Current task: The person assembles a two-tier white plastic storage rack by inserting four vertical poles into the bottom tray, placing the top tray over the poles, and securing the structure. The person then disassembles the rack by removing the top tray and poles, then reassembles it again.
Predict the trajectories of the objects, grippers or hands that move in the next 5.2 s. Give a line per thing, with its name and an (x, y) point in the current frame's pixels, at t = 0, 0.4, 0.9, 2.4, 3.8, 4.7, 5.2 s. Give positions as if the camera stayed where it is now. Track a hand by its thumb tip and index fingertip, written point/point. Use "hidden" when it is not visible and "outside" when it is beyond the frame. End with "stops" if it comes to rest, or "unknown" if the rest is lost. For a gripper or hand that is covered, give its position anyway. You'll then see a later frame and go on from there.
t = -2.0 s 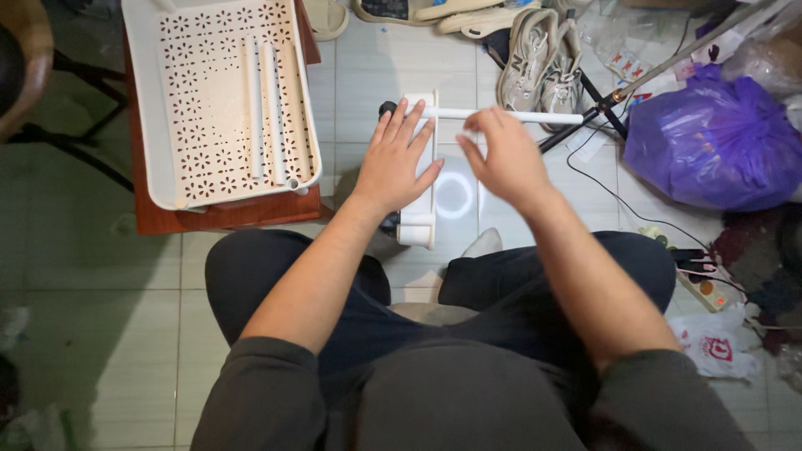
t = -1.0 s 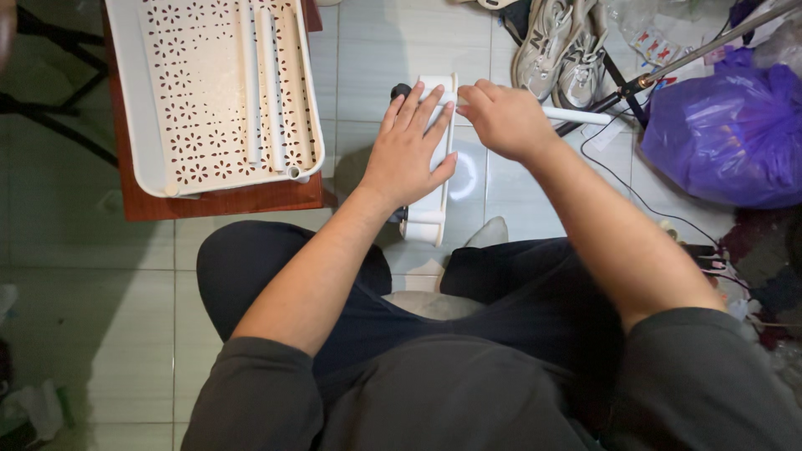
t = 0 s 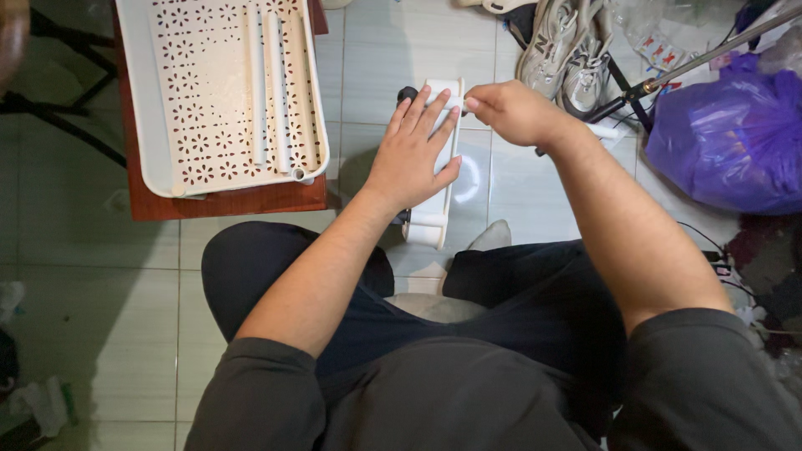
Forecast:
white perforated tray with black wheels: (434, 164) (434, 166) (432, 165) (429, 163) (438, 99) (458, 91) (448, 99)
white plastic pole: (541, 120) (514, 132) (517, 135) (247, 79) (233, 91) stops
left hand: (458, 161)/(455, 109) (458, 164)/(460, 114) (461, 163)/(466, 123) (245, 94)/(236, 98) (390, 105)/(401, 106) (392, 129)/(390, 117) (390, 139)/(386, 128)
right hand: (471, 106)/(473, 110) (484, 108)/(479, 128) (555, 56)/(530, 56) (455, 145)/(467, 132) (456, 173)/(461, 149) (530, 134)/(529, 115) (509, 139)/(519, 116)

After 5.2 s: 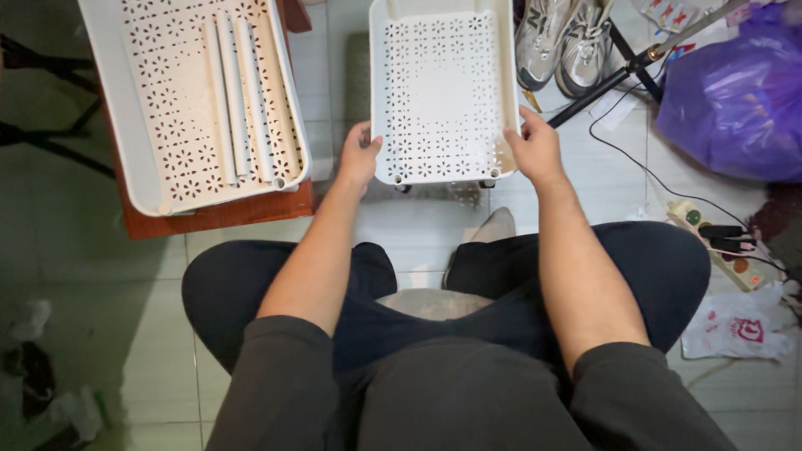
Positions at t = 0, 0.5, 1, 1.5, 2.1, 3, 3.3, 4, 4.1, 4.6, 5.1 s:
white perforated tray with black wheels: (444, 90) (432, 119) stops
white perforated tray without wheels: (198, 98) (198, 98) (198, 98) (198, 98) (198, 98) (177, 101) (175, 101) (176, 105) (178, 106) (180, 112) (204, 100)
white plastic pole: (219, 103) (219, 103) (219, 103) (219, 103) (219, 103) (215, 100) (233, 92) (251, 96) (252, 97) (257, 89) (229, 99)
white plastic pole: (233, 95) (233, 95) (233, 95) (233, 95) (233, 95) (223, 95) (240, 94) (253, 95) (256, 96) (262, 87) (237, 90)
white plastic pole: (256, 100) (256, 100) (256, 100) (256, 100) (256, 100) (256, 100) (256, 100) (256, 91) (259, 92) (265, 84) (246, 95)
white plastic pole: (279, 100) (279, 100) (279, 100) (279, 100) (279, 100) (279, 100) (279, 100) (268, 94) (269, 94) (272, 88) (255, 90)
left hand: (382, 138)/(378, 126) (376, 151)/(372, 149) (347, 131)/(368, 138) (381, 146)/(380, 144) (344, 98)/(339, 71) (233, 121)/(208, 90) (255, 120)/(233, 87) (276, 116)/(246, 91) (282, 119)/(252, 91) (287, 121)/(268, 100) (267, 119)/(254, 83)
right hand: (507, 132)/(518, 107) (490, 153)/(494, 153) (532, 128)/(513, 138) (503, 146)/(509, 149) (419, 164)/(420, 147) (289, 160)/(299, 120) (289, 164)/(300, 122) (293, 166)/(302, 125) (293, 168)/(300, 127) (293, 173)/(300, 129) (318, 158)/(322, 120)

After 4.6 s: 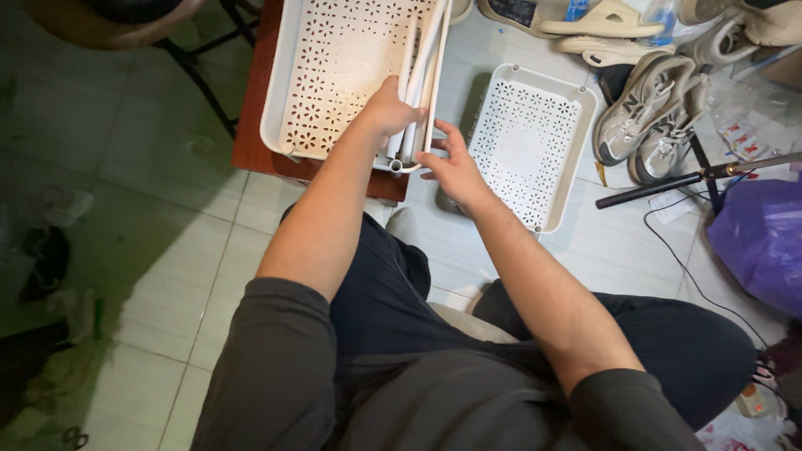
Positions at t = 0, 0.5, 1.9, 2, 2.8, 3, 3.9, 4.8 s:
white perforated tray without wheels: (355, 73) (375, 70) (623, 236) (618, 240) (563, 156) (566, 159) (573, 160) (520, 165)
white plastic pole: (405, 78) (402, 76) (534, 137) (531, 144) (529, 145) (530, 158) (465, 141) (476, 167)
white plastic pole: (412, 78) (415, 70) (553, 127) (554, 130) (551, 135) (559, 147) (485, 135) (494, 168)
white plastic pole: (420, 75) (428, 76) (586, 140) (583, 148) (587, 148) (590, 161) (505, 141) (509, 169)
white plastic pole: (425, 80) (439, 74) (589, 143) (586, 146) (591, 153) (596, 165) (509, 140) (510, 172)
left hand: (423, 112)/(410, 90) (434, 101)/(430, 69) (581, 176)/(592, 133) (579, 177)/(586, 140) (584, 198)/(588, 151) (586, 214)/(592, 165) (503, 174)/(506, 147) (509, 190)/(511, 180)
right hand: (420, 155)/(433, 122) (442, 151)/(453, 121) (677, 266)/(676, 227) (667, 272)/(669, 235) (665, 240)/(599, 238) (647, 229)/(595, 221) (641, 191)/(658, 170) (587, 191)/(599, 182)

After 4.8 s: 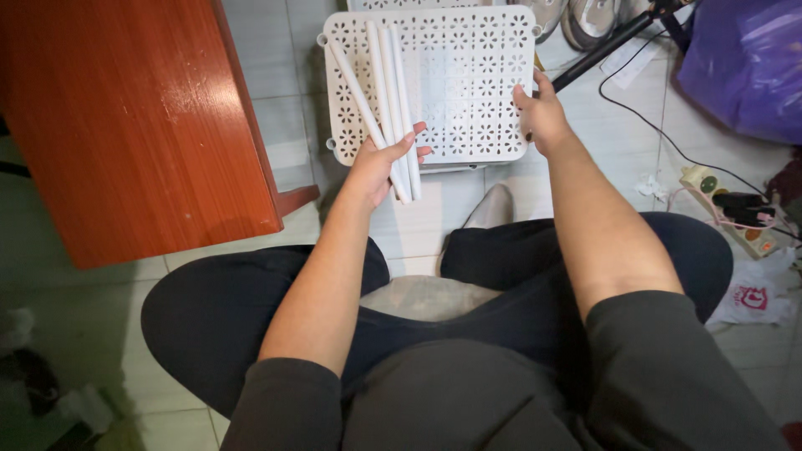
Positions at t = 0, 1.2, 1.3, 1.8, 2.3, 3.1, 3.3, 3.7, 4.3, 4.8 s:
white plastic pole: (390, 110) (394, 115) (390, 112) (387, 112) (394, 111) (370, 109) (373, 112) (388, 110) (397, 114) (419, 90)
white plastic pole: (399, 113) (403, 118) (399, 118) (397, 115) (407, 116) (446, 89) (446, 90) (447, 92) stops
white plastic pole: (406, 111) (445, 91) (455, 88) (465, 92) (469, 98) stops
left hand: (411, 137)/(413, 119) (413, 141)/(410, 120) (410, 140)/(407, 117) (406, 133)/(405, 115) (411, 134)/(414, 113) (392, 127)/(392, 111) (382, 123)/(383, 110) (389, 124)/(393, 112) (396, 130)/(404, 114) (379, 125)/(384, 116)
right hand: (516, 89)/(529, 69) (438, 101)/(450, 90) (448, 96)/(462, 86) (453, 96)/(473, 88) (439, 82)/(445, 72) (444, 82)/(457, 64) (443, 79)/(455, 59) (443, 81)/(456, 63) (395, 107)/(402, 106) (417, 85)/(429, 82)

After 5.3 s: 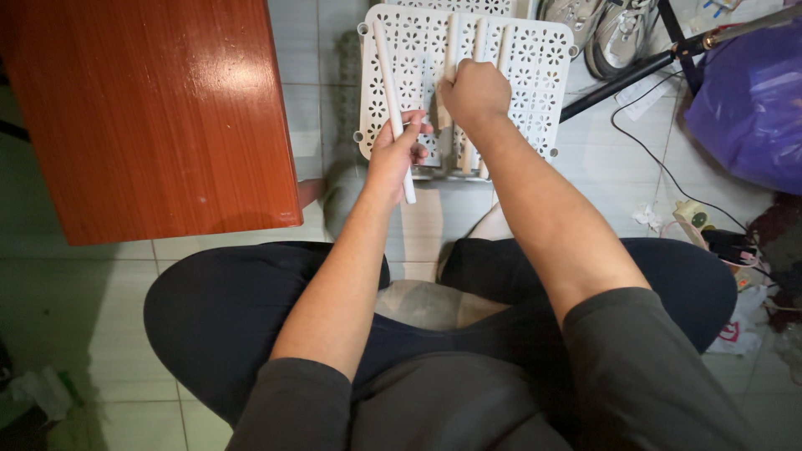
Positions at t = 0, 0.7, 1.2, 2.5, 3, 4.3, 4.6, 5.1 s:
white plastic pole: (395, 113) (490, 116) (475, 125) (611, 128) (709, 48) (655, 30) (652, 29) (623, 11)
white plastic pole: (447, 90) (463, 96) stops
left hand: (415, 121)/(421, 114) (479, 157)/(488, 144) (465, 146)/(477, 145) (468, 136)/(448, 101) (439, 144)/(443, 104) stops
right hand: (445, 82)/(463, 83) (488, 63)/(472, 58) (456, 128)/(444, 121) (517, 126)/(514, 112) (626, 55)/(637, 46) (607, 39)/(620, 36) (599, 49)/(621, 34) (526, 122)/(507, 112)

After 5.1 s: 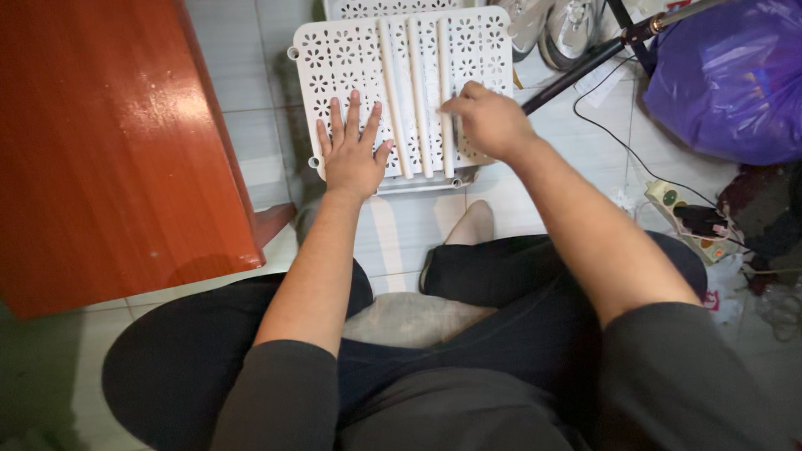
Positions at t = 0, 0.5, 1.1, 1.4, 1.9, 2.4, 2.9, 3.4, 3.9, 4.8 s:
white plastic pole: (420, 98) (420, 98) (420, 98) (420, 98) (420, 98) (420, 98) (420, 98) (420, 98) (400, 97) (372, 87)
white plastic pole: (446, 98) (462, 94) (570, 127) (560, 128) (559, 128) (559, 122) stops
left hand: (389, 144)/(379, 106) (387, 142)/(375, 102) (384, 138)/(372, 99) (385, 136)/(372, 97) (386, 138)/(373, 98) (385, 137)/(373, 98) (386, 136)/(372, 97) (386, 138)/(373, 97) (389, 147)/(373, 107) (375, 92)/(372, 76)
right hand: (467, 120)/(447, 112) (473, 117)/(458, 109) (553, 136)/(564, 122) (543, 137)/(553, 125) (541, 137)/(555, 128) (536, 129)/(558, 122) (535, 123)/(556, 121) (515, 183)/(528, 167) (416, 147)/(430, 143) (402, 145)/(414, 141)

